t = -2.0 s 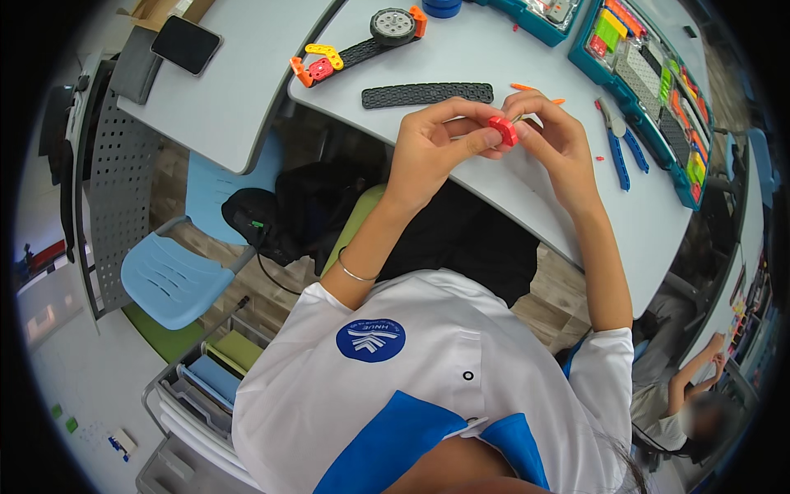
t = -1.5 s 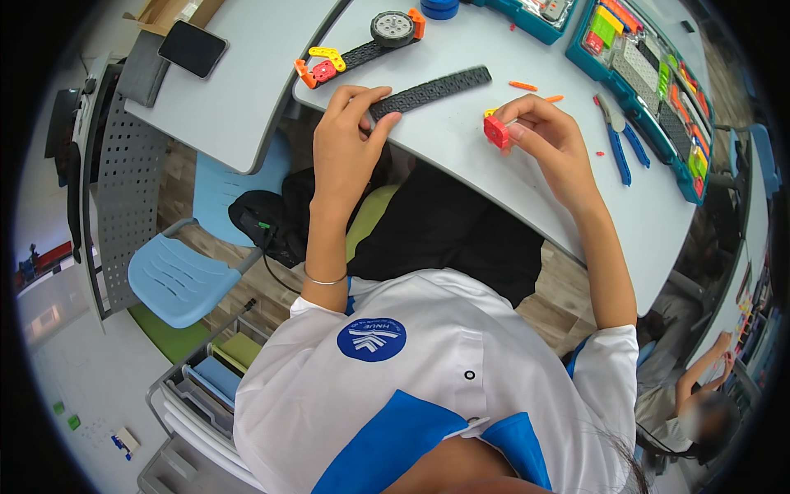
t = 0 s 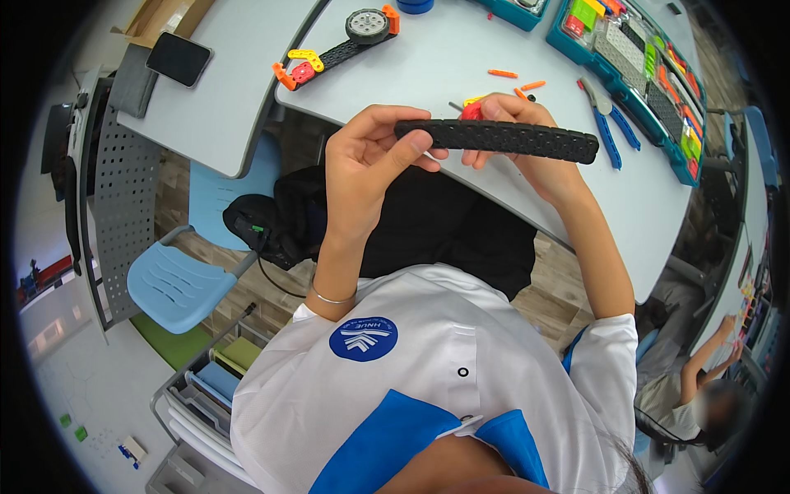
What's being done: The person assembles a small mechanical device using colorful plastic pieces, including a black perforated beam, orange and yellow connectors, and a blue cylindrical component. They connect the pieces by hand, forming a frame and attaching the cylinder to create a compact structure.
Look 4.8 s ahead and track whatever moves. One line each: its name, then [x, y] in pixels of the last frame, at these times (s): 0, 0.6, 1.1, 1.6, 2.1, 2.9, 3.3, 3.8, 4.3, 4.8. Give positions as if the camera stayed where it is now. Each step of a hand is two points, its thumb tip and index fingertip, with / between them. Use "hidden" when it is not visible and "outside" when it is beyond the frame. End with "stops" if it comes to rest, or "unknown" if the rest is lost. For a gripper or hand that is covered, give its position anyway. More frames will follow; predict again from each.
black perforated beam: [496, 137] [525, 132] [527, 141] [459, 77] [480, 101] [549, 166] [558, 178] [551, 180] [550, 172] [535, 146]
red connector block with metal axle: [473, 114] [494, 108] [489, 115] [481, 90] [478, 83] stops
small red peg: [580, 83] [580, 83] [580, 83] [580, 83] [580, 83] [496, 130] hidden hidden hidden [472, 126]
left hand: [424, 136]/[426, 113] [450, 131]/[456, 114] [451, 130]/[460, 113] [387, 110]/[393, 91] [397, 117]/[405, 104] [474, 142]/[481, 139] [481, 146]/[490, 142] [481, 146]/[485, 150] [476, 136]/[479, 148] [459, 129]/[469, 136]
right hand: [486, 101]/[474, 127] [513, 106]/[486, 138] [500, 115]/[473, 139] [487, 87]/[494, 84] [594, 75]/[597, 65] [503, 130]/[494, 123] [499, 139]/[490, 136] [501, 143]/[493, 140] [497, 141]/[487, 130] [536, 118]/[534, 94]

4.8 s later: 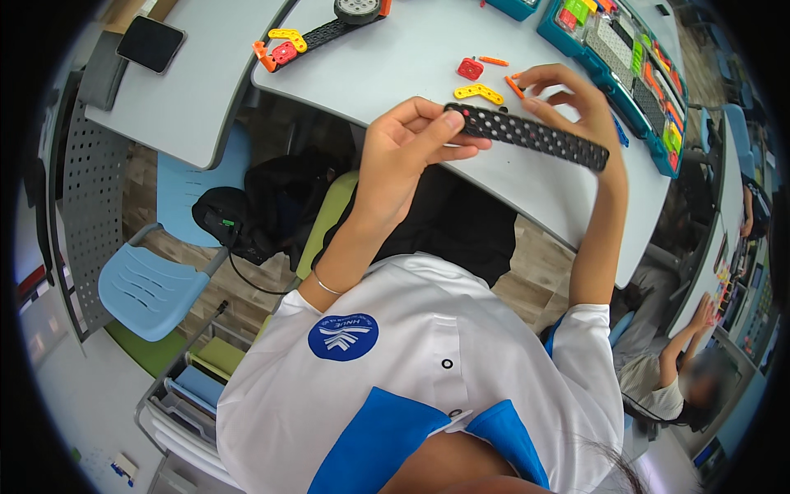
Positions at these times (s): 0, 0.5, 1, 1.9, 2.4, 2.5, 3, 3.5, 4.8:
black perforated beam: [528, 135] [399, 49] [431, 79] stops
beam assembly with wheel and colorful connectors: [323, 32] [323, 32] [323, 32] [342, 32] [348, 31] [348, 32] [363, 39] [392, 56] [399, 64]
small red peg: [467, 112] [334, 75] [385, 95] stops
left hand: [453, 114]/[461, 123] [327, 81]/[330, 92] [327, 86]/[309, 78] [319, 63]/[294, 48] [322, 60]/[297, 46] [321, 60]/[296, 46] [338, 76]/[316, 65] [368, 98]/[347, 76] [358, 98]/[339, 79]
right hand: [526, 107]/[524, 83] [554, 124]/[560, 101] [497, 70]/[502, 61] [324, 37]/[314, 31] [482, 36]/[480, 26] [509, 82]/[511, 72] [485, 51]/[487, 44] [376, 71]/[357, 48] [357, 106]/[344, 87]

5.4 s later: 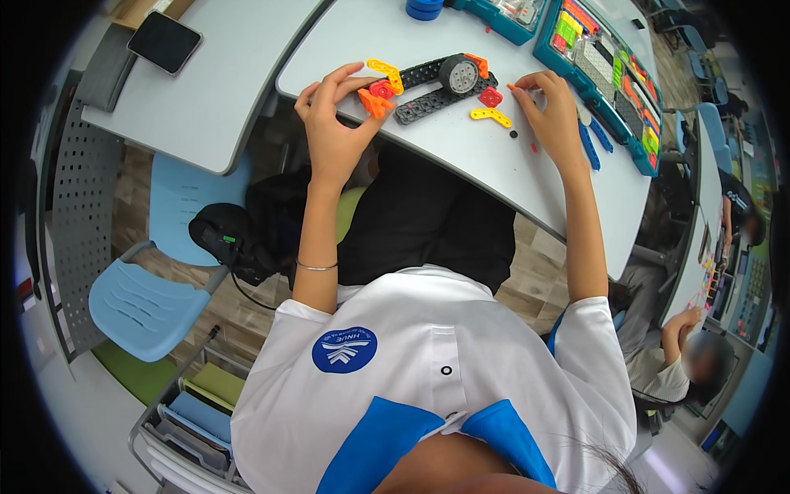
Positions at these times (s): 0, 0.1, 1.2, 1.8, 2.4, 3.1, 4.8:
black perforated beam: [444, 96] [444, 96] [444, 96] [444, 96] [444, 96] [439, 98] [478, 248]
beam assembly with wheel and colorful connectors: [422, 73] [421, 74] [429, 81] [370, 50] [368, 42] stops
yellow angled connector: [491, 114] [491, 114] [491, 114] [491, 114] [492, 116] [475, 124] [489, 135]
small red peg: [567, 139] [567, 139] [567, 139] [567, 139] [567, 139] [567, 139] [486, 190]
small red peg: hidden hidden hidden [407, 109] [407, 109] [401, 109] [483, 175]
left hand: [392, 105]/[368, 71] [393, 106]/[369, 64] [392, 113]/[375, 71] [335, 70]/[317, 52] [340, 89]/[303, 53] [412, 127]/[405, 96] [465, 163]/[485, 156]
right hand: [520, 91]/[522, 85] [519, 81]/[521, 75] [384, 79]/[385, 65] [503, 100]/[511, 93] [496, 126]/[505, 117] [482, 134]/[488, 122] [492, 192]/[493, 180]

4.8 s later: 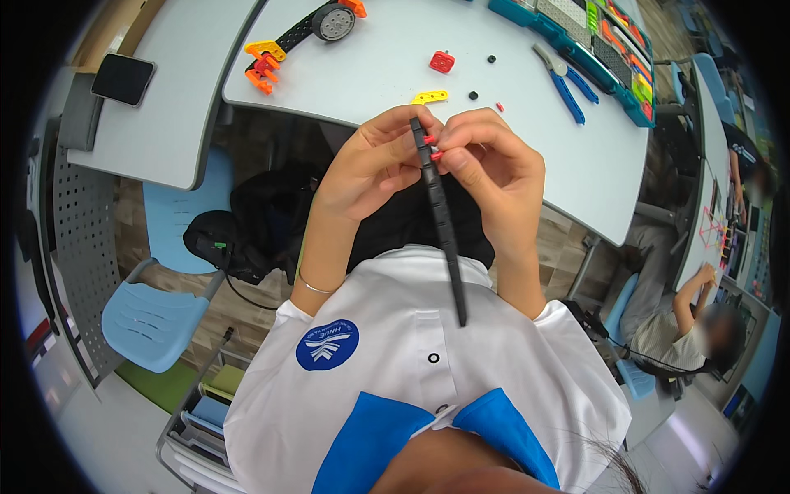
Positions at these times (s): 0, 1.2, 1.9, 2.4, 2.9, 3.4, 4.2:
black perforated beam: [441, 220] [439, 171] [455, 124] [460, 117] [462, 181] [388, 206] [419, 202]
yellow angled connector: [428, 96] [428, 96] [445, 83] stops
blue-handled pliers: [563, 77] [563, 77] [563, 77] [563, 77] [563, 77] [562, 81] [494, 145]
small red peg: [437, 156] hidden hidden hidden hidden [404, 128] [422, 135]
small red peg: [430, 140] [418, 113] [389, 90] [391, 88] [420, 104] [404, 115] [424, 123]
left hand: [409, 130]/[433, 118] [388, 113]/[414, 98] [371, 96]/[380, 81] [373, 97]/[381, 82] [396, 111]/[414, 96] [381, 118]/[408, 104] [397, 120]/[422, 104]
right hand: [441, 157]/[440, 143] [447, 121]/[445, 99] [452, 93]/[457, 78] [456, 74]/[455, 65] [427, 118]/[423, 105] [553, 93]/[578, 82] [503, 176]/[504, 123]

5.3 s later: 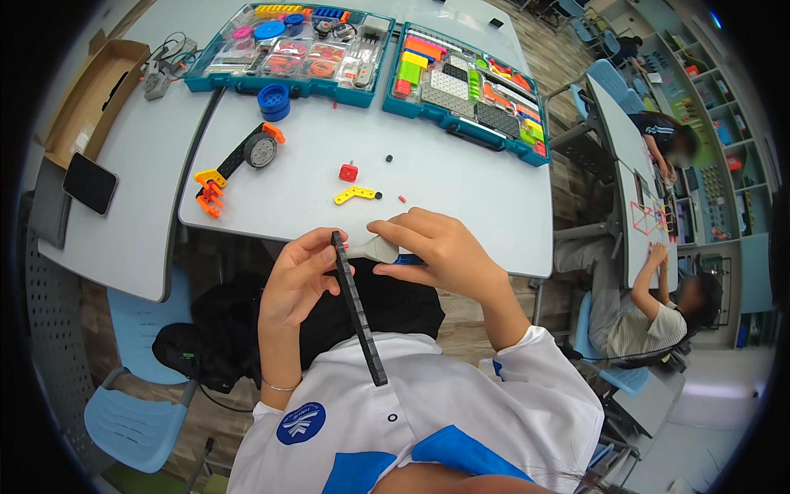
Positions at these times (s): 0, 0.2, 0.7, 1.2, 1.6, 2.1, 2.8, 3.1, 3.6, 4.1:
black perforated beam: [358, 309] [352, 308] [350, 316] [283, 314] [299, 289] [344, 264] [333, 265] [337, 269] [329, 271] [332, 273]
blue-handled pliers: [393, 252] [390, 252] [385, 261] [440, 195] [454, 182] [440, 184] [439, 191] stops
small red peg: [346, 253] [358, 238] [386, 204] [409, 177] [426, 158] [410, 166] [400, 168] [396, 168] [388, 170] [389, 170]
small red peg: [346, 245] [341, 243] [301, 243] [258, 242] hidden hidden hidden hidden hidden hidden
left hand: [330, 246]/[344, 236] [325, 244]/[339, 234] [324, 251]/[341, 239] [240, 250]/[258, 234] [253, 236]/[266, 227] [291, 225]/[301, 212] [279, 226]/[291, 212] [283, 227]/[294, 215] stops
right hand: [380, 272]/[375, 227] [374, 275]/[375, 231] [376, 281]/[375, 251] [431, 206]/[436, 191] [441, 188]/[453, 174] [422, 191]/[428, 172] [400, 180]/[402, 177] [396, 180]/[398, 176] [395, 178]/[393, 170] [395, 179]/[393, 171]

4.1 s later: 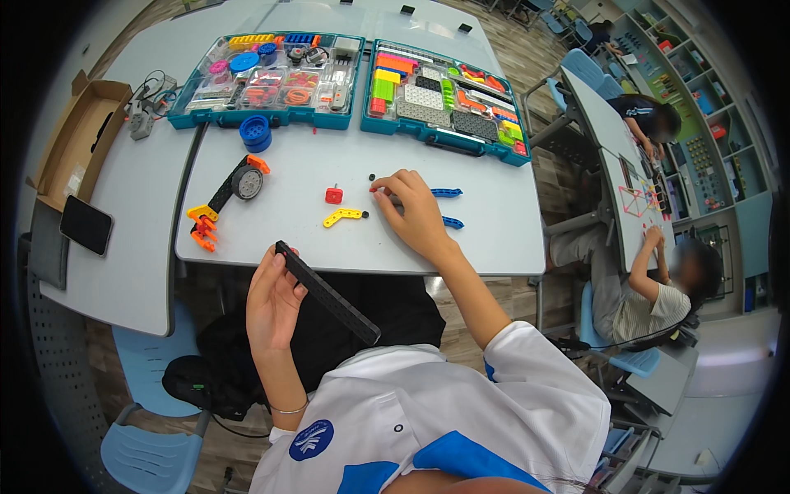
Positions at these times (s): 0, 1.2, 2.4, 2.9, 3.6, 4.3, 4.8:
black perforated beam: [328, 294] [315, 308] [373, 266] [379, 275] [411, 316] [407, 276] [392, 267]
small red peg: hidden [306, 246] [326, 233] [333, 240] [379, 270] hidden hidden
left hand: [273, 257]/[284, 246] [294, 253]/[309, 228] [311, 249]/[321, 234] [323, 251]/[334, 243] [368, 273]/[368, 275] [353, 252]/[358, 247] [343, 241]/[347, 235]
right hand: [380, 197]/[377, 189] [367, 210]/[368, 199] [346, 244]/[337, 236] [348, 251]/[343, 231] [381, 282]/[373, 261] [351, 231]/[346, 209] [343, 231]/[339, 214]

